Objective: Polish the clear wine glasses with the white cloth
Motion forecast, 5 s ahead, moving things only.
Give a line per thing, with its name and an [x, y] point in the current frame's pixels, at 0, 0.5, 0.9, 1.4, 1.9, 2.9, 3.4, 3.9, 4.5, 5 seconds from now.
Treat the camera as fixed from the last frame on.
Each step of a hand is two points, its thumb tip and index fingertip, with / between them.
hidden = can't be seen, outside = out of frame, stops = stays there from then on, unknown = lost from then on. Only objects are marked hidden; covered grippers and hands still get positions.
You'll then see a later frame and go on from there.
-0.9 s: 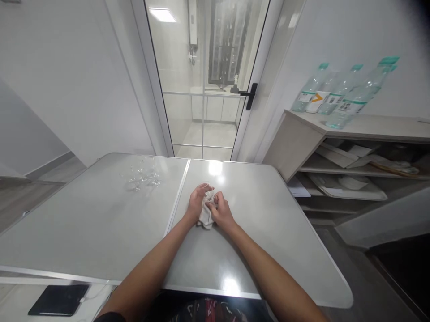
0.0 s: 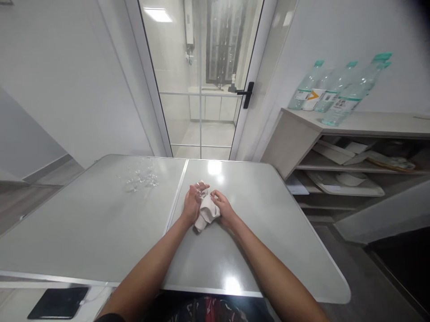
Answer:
white cloth: [207, 213] [202, 211] [212, 199] [215, 201] [219, 209] [207, 218] [219, 218] [242, 215] [238, 213] [219, 204]
clear wine glass: [201, 191] [195, 190] [193, 189] [209, 198] [201, 191] [206, 190] [218, 184] [254, 181] stops
clear wine glass: [150, 178] [150, 178] [150, 178] [150, 178] [150, 178] [150, 178] [150, 178] [150, 178] [152, 180] [180, 179]
left hand: [190, 185]/[202, 184] [182, 182]/[197, 183] [180, 182]/[193, 179] [211, 205]/[212, 187] [205, 194]/[202, 182] [208, 191]/[202, 181] [192, 183]/[189, 178] [161, 183]/[149, 182] [159, 178]/[151, 177] [187, 181]/[180, 173]
right hand: [210, 197]/[213, 198] [207, 205]/[207, 203] [221, 191]/[217, 190] [211, 196]/[211, 199] [223, 196]/[222, 198] [212, 217]/[203, 203] [221, 212]/[217, 200] [245, 200]/[247, 194] [244, 199]/[246, 195] [226, 189]/[223, 190]

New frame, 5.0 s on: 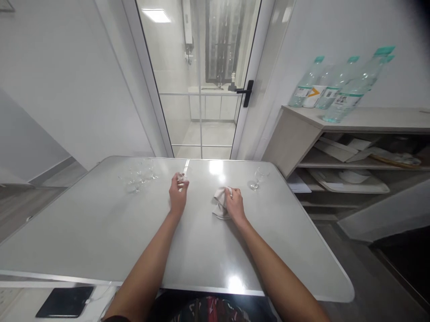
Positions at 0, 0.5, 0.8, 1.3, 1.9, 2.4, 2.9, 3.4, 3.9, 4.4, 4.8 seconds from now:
white cloth: [220, 204] [222, 186] [219, 189] [217, 195] [214, 195] [212, 197] [213, 198] [216, 197] [227, 189] [222, 190] [224, 190]
clear wine glass: [181, 180] [207, 191] [208, 191] [210, 196] [206, 194] [206, 195] [206, 196] [208, 196] [217, 190] stops
left hand: [188, 181]/[181, 173] [210, 197]/[206, 184] [212, 201]/[209, 188] [215, 204]/[211, 193] [192, 185]/[194, 192] [195, 186]/[195, 190] [196, 186]/[196, 191] [198, 187]/[197, 192] [210, 194]/[208, 197] [211, 194]/[210, 202] [215, 198]/[210, 208]
right hand: [227, 189]/[224, 190] [224, 191]/[223, 185] [219, 196]/[222, 184] [218, 200]/[216, 184] [211, 204]/[215, 184] [217, 194]/[217, 184] [217, 193]/[218, 184] [216, 195]/[219, 184] [223, 192]/[231, 180] [232, 188]/[225, 182] [235, 186]/[223, 179]

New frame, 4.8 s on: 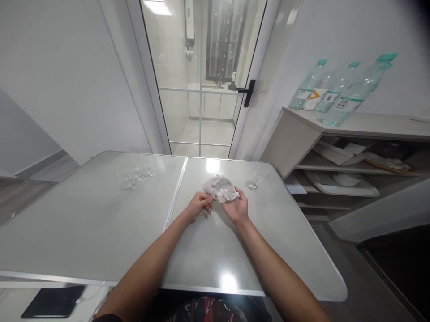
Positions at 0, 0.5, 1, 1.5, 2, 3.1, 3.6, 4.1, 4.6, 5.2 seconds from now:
white cloth: [223, 190] [228, 183] [228, 194] [221, 192] hidden [204, 208] [213, 196] [217, 196] [216, 197] [203, 214]
clear wine glass: [218, 191] [216, 192] [223, 200] [217, 191] [215, 187] [201, 189] [204, 191] [205, 196] [203, 195] [200, 190]
left hand: [214, 198]/[208, 207] [210, 199]/[206, 205] [216, 203]/[212, 209] [214, 195]/[212, 202] [213, 195]/[215, 193] [201, 187]/[203, 183] [202, 195]/[198, 181] [206, 206]/[205, 187] [208, 204]/[206, 186] [207, 193]/[202, 178]
right hand: [235, 185]/[223, 178] [216, 198]/[208, 189] [233, 187]/[229, 188] [223, 192]/[222, 186] unknown

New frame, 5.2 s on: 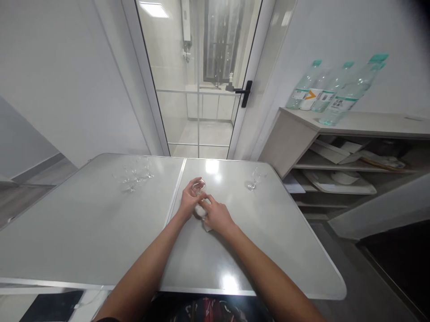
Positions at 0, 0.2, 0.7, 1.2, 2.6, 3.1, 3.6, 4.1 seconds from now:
white cloth: [202, 215] [201, 217] [204, 213] [225, 202] [209, 198] [213, 202] [210, 201] [210, 195]
clear wine glass: [198, 191] [198, 190] [206, 187] [237, 180] stops
clear wine glass: [124, 182] [124, 182] [124, 182] [124, 182] [124, 182] [124, 182] [132, 185] [198, 194]
left hand: [206, 194]/[201, 179] [206, 193]/[200, 178] [195, 185]/[192, 176] [195, 185]/[196, 180] [177, 180]/[177, 179] [145, 182]/[122, 184] [142, 179]/[123, 179] [204, 196]/[206, 187]
right hand: [209, 214]/[198, 202] [208, 217]/[198, 210] [210, 214]/[204, 204] [229, 200]/[230, 192] [221, 188]/[213, 187] [220, 192]/[215, 187] [218, 192]/[214, 187] [212, 202]/[213, 192]

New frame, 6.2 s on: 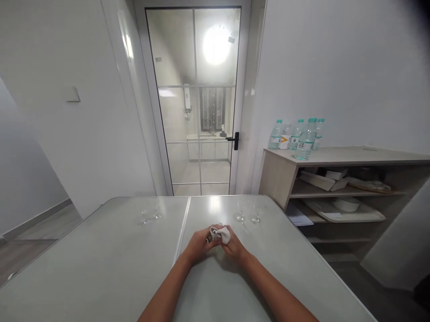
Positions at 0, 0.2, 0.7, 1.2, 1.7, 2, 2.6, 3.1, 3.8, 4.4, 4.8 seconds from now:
white cloth: [222, 234] [224, 232] [225, 232] [225, 226] [232, 224] [244, 227] [225, 221] [225, 224] [224, 226] [213, 240] [211, 251]
clear wine glass: [214, 234] [214, 232] [216, 231] [217, 229] [221, 232] [223, 228] [220, 222] [222, 229] [216, 217] [209, 225] [210, 230]
left hand: [219, 242]/[221, 232] [217, 241]/[217, 224] [211, 229]/[207, 232] [210, 228]/[202, 229] [215, 233]/[214, 237] [215, 229]/[216, 237] [217, 228]/[217, 240] [219, 238]/[219, 241] [218, 227]/[214, 222] [210, 226]/[209, 217] [214, 229]/[212, 220]
right hand: [217, 240]/[214, 236] [218, 232]/[215, 231] [219, 235]/[215, 228] [222, 225]/[218, 223] [227, 221]/[226, 221] [237, 224]/[235, 217] [235, 218]/[223, 214] [223, 229]/[220, 221] [219, 225]/[217, 224] [219, 228]/[213, 232] [211, 238]/[210, 240]

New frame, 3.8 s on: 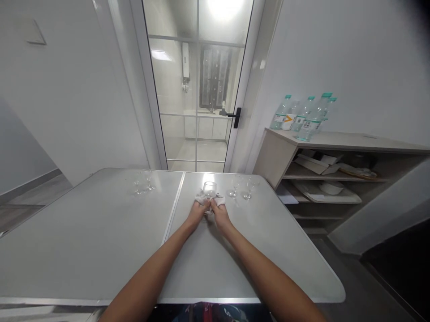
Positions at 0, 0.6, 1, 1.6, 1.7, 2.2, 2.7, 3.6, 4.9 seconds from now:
white cloth: [216, 199] [205, 211] [202, 221] [204, 210] [213, 200] [216, 205] [214, 214] [207, 227] [221, 212]
clear wine glass: [209, 191] [202, 198] [202, 202] [199, 199] [197, 198] [204, 205] [205, 206] [205, 199] [221, 189]
left hand: [210, 200]/[207, 196] [203, 199]/[202, 191] [206, 202]/[205, 194] [205, 203]/[200, 191] [203, 203]/[195, 190] [208, 217]/[202, 200] [208, 220]/[206, 202] [210, 207]/[206, 191] [194, 191]/[192, 191]
right hand: [212, 199]/[209, 197] [212, 201]/[206, 204] [203, 209]/[202, 211] [210, 205]/[209, 203] [220, 199]/[220, 196] [214, 203]/[217, 199] [212, 207]/[214, 203] [209, 227]/[203, 217] [224, 208]/[219, 200]

